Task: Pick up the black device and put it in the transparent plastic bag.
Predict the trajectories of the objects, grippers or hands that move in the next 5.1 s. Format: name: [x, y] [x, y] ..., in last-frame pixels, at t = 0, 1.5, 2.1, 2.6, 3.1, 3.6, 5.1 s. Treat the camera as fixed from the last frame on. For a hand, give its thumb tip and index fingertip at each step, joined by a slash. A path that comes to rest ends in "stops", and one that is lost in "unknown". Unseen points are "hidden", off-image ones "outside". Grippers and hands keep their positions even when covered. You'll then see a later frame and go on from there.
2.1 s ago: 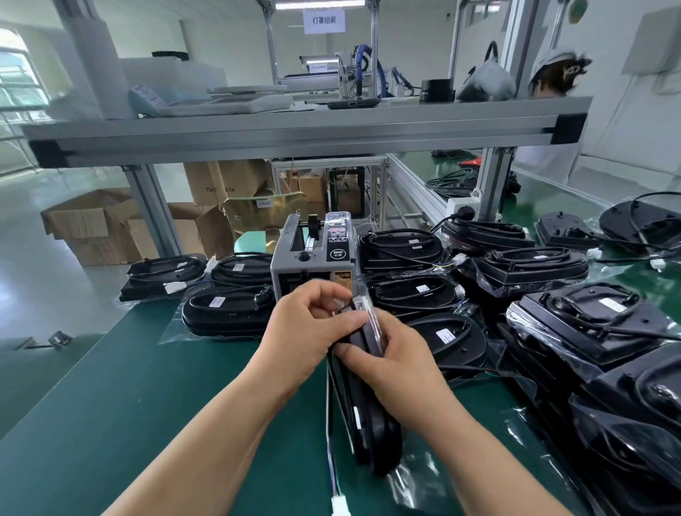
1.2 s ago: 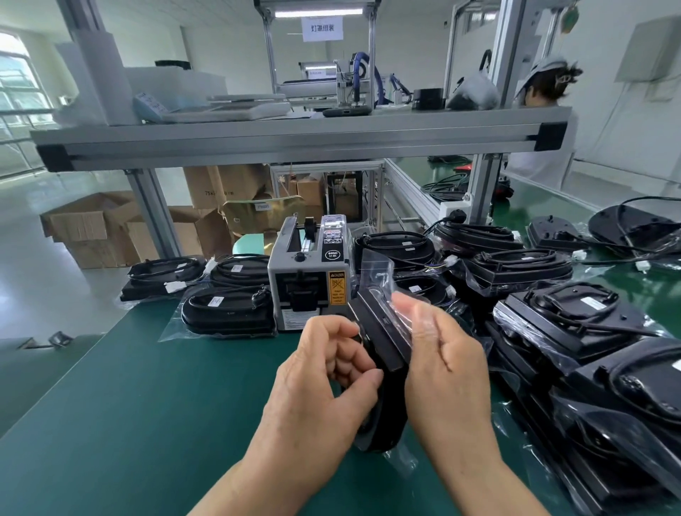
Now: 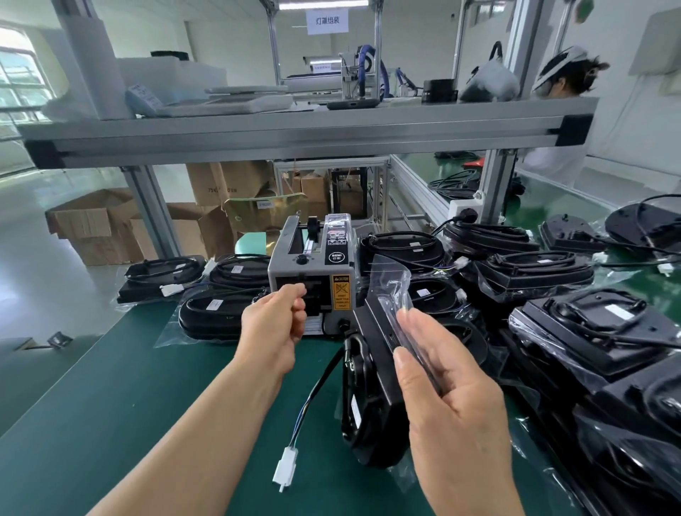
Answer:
black device with cable and clear plastic wrap: [381, 378] [371, 388] [368, 389] [371, 391] [361, 370] [356, 408] [357, 405]
left hand: [305, 288]/[302, 290] [379, 345]/[360, 347] [385, 349]/[348, 339] [380, 360]/[355, 339] [373, 378]/[352, 317] [379, 466]/[368, 395] [303, 290]/[298, 292]
right hand: [395, 356]/[399, 313] [388, 356]/[384, 321] [391, 356]/[383, 318] [397, 358]/[387, 323] [380, 388]/[387, 341] [387, 409]/[379, 377] [380, 432]/[378, 396]

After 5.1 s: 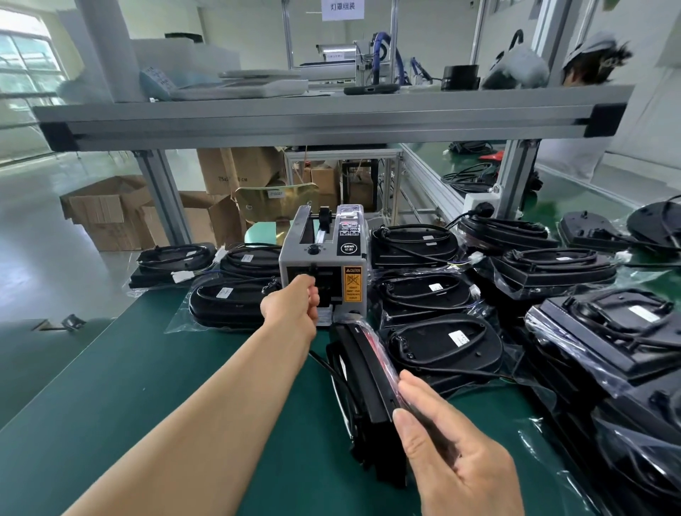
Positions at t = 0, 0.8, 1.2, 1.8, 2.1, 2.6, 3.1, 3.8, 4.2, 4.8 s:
black device with cable and clear plastic wrap: [369, 399] [385, 417] [387, 417] [383, 418] [384, 414] [383, 411] [384, 406] [372, 396] [371, 393] [379, 394]
left hand: [314, 280]/[309, 283] [404, 398]/[390, 406] [400, 394]/[388, 412] [395, 399]/[382, 413] [391, 395]/[367, 376] [403, 405]/[374, 375] [413, 411]/[373, 382] [335, 319]/[335, 332] [317, 281]/[317, 286] [355, 317]/[347, 330]
right hand: [392, 427]/[391, 391] [412, 413]/[393, 385] [411, 409]/[395, 388] [405, 414]/[390, 394] [408, 415]/[388, 384] [408, 419]/[389, 388] [336, 338]/[345, 309] [356, 312]/[365, 314] [359, 306]/[368, 320] [367, 314]/[377, 328]

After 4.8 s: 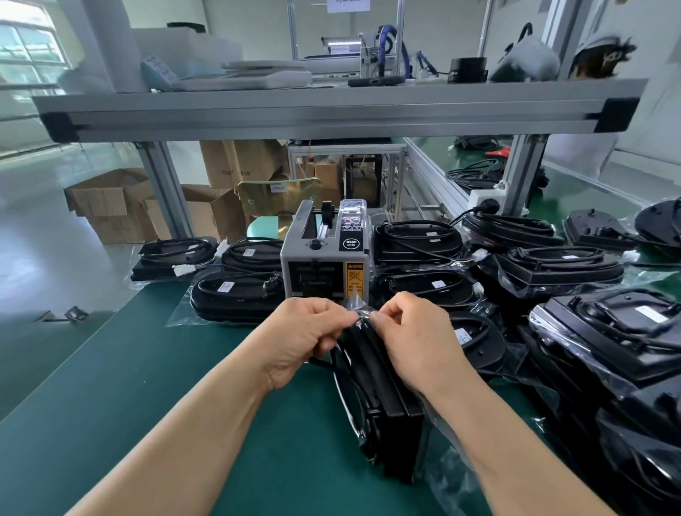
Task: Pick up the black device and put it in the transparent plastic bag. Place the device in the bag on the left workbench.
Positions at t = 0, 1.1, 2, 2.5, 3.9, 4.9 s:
black device with cable and clear plastic wrap: [380, 392] [376, 396] [375, 396] [375, 396] [173, 368] [156, 296]
left hand: [357, 313]/[348, 326] [364, 321]/[344, 331] [368, 317]/[348, 315] [348, 329]/[348, 319] [113, 353]/[121, 345] [117, 281]/[119, 298]
right hand: [369, 311]/[378, 325] [364, 311]/[371, 324] [369, 309]/[373, 324] [332, 321]/[369, 322] [214, 306]/[197, 282] [181, 309]/[184, 294]

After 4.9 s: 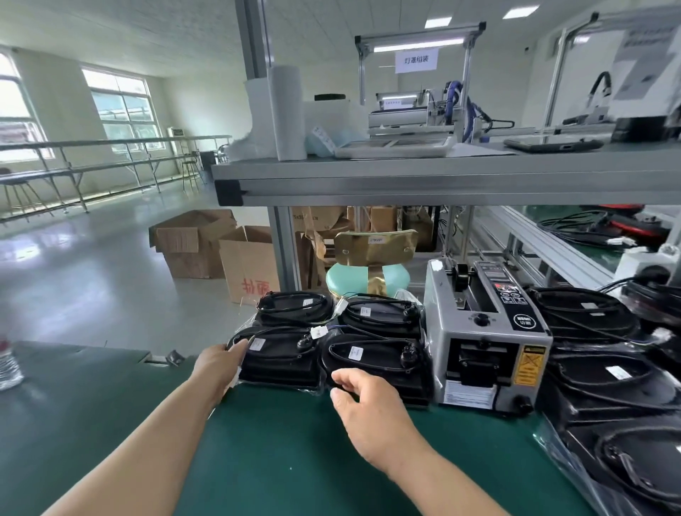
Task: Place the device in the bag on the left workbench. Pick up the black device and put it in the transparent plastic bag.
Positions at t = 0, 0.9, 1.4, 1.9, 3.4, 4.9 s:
black device with cable and clear plastic wrap: [279, 356] [300, 370] stops
black oval device with cable and clear plastic wrap: [644, 460] [644, 460] [616, 451] outside outside outside
left hand: [245, 338]/[245, 356] outside/[638, 418] outside outside [474, 382]/[487, 392] outside
right hand: [336, 386]/[330, 365] outside outside outside outside outside

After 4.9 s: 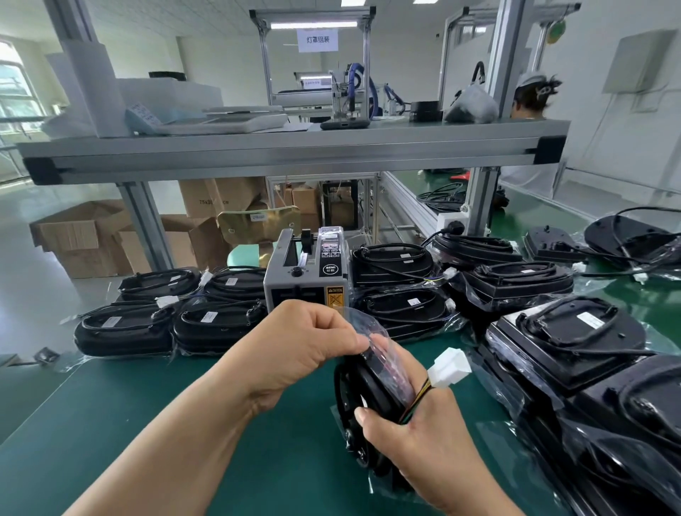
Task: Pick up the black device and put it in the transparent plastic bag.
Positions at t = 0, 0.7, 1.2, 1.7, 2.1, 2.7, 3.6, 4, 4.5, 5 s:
black oval device with cable and clear plastic wrap: [376, 399] [371, 400] [367, 399] [367, 403] [363, 403] [357, 391] [380, 398] [380, 392] [381, 394] [380, 405]
left hand: [371, 344]/[356, 355] [365, 349]/[345, 360] [357, 349]/[349, 339] [359, 353]/[349, 343] [353, 350]/[340, 337] [365, 408]/[353, 350] [380, 441]/[383, 412] [296, 301]/[300, 310] [308, 301]/[302, 306] [394, 387]/[382, 392]
right hand: [359, 415]/[355, 340] [357, 420]/[354, 347] [357, 419]/[344, 346] [355, 423]/[343, 349] [349, 424]/[340, 356] [401, 476]/[386, 363] [373, 418]/[396, 380] [376, 430]/[398, 383] [374, 432]/[397, 382] [380, 434]/[394, 382]

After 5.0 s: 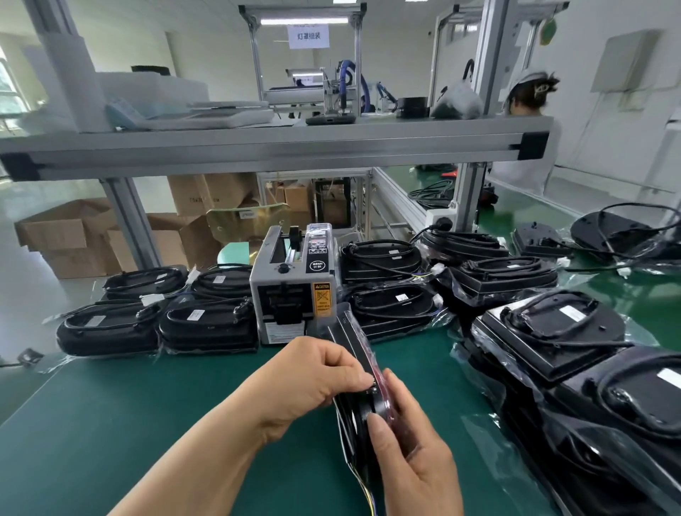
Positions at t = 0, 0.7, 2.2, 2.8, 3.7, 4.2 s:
left hand: [377, 381]/[364, 386] [376, 375]/[365, 386] [389, 394]/[357, 371] [278, 305]/[281, 310] [345, 316]/[333, 326] [334, 316]/[323, 322]
right hand: [364, 428]/[378, 376] [362, 425]/[381, 373] [363, 337]/[366, 328] [337, 333]/[340, 329] [324, 342]/[344, 358] [318, 345]/[333, 352]

